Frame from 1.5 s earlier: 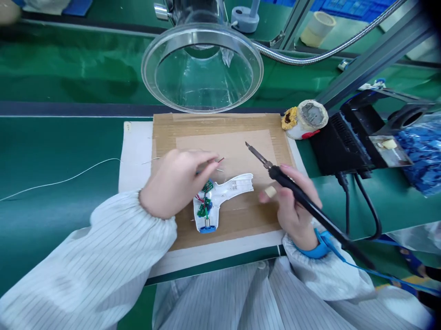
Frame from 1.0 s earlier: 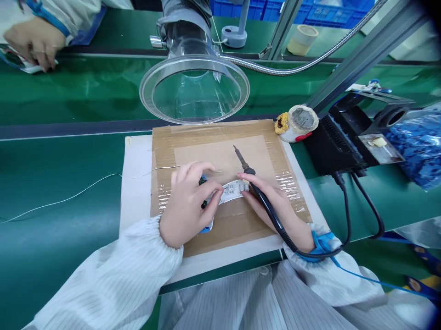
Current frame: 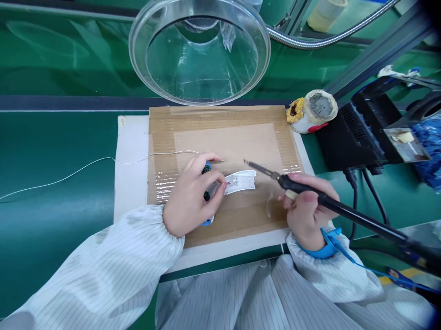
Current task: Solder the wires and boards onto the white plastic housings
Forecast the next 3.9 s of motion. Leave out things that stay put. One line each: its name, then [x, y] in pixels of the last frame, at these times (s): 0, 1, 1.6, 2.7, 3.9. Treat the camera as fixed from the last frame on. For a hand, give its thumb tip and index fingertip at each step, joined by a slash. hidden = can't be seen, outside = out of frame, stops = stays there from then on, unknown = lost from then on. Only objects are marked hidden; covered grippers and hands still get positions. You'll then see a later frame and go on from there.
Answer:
black soldering iron: [314, 195] [268, 190] [304, 203] [286, 196] [271, 193]
right hand: [303, 192]/[284, 177] [248, 189]/[243, 172] [282, 195]/[267, 192] [247, 200]/[263, 173] [242, 201]/[247, 168]

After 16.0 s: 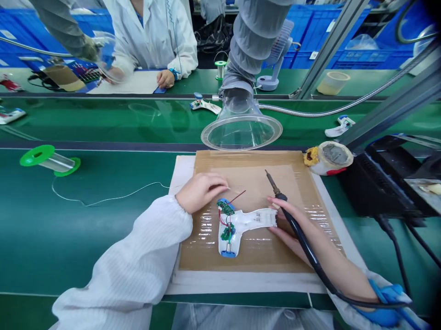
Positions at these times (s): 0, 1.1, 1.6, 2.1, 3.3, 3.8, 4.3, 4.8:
black soldering iron: [291, 220] [323, 242] [321, 241] hidden [325, 224] [284, 222] [317, 238] [315, 237]
white plastic housing with circuit boards: [241, 222] [245, 217] [245, 217] [244, 216] stops
thin solder wire: [157, 183] [165, 179] [166, 180] [163, 180] stops
left hand: [227, 185]/[228, 191] [240, 209]/[243, 212] [241, 209]/[244, 212] [242, 205]/[244, 207] [229, 182]/[235, 182] [245, 212]/[249, 215] stops
right hand: [272, 224]/[269, 200] [303, 229]/[291, 228] [303, 230]/[290, 228] unknown

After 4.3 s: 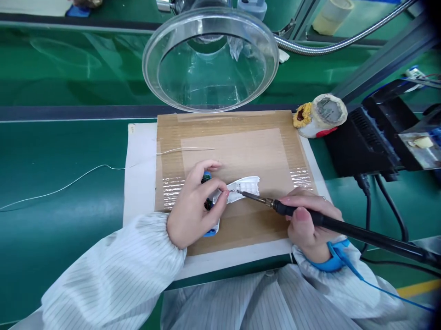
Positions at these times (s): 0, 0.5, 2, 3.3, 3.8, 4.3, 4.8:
black soldering iron: [310, 215] [308, 214] [280, 199] [326, 191] [309, 191] [285, 189] [293, 196]
right hand: [292, 207]/[278, 202] [293, 206]/[277, 202] [256, 194]/[253, 179] [314, 185]/[293, 177] [286, 183]/[274, 184] [262, 188]/[261, 167] [253, 200]/[268, 171]

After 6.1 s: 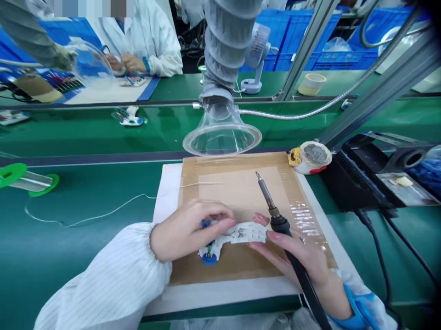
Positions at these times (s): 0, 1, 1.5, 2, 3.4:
black soldering iron: [291, 249] hidden hidden hidden [297, 239]
white plastic housing with circuit boards: [226, 237] [183, 118] stops
white plastic housing with circuit boards: [129, 117] [137, 131] [226, 239] hidden [229, 219]
left hand: [236, 224]/[234, 234] [146, 139]/[140, 142] [226, 253]/[226, 239] [238, 205]/[228, 218] [231, 212]/[233, 216]

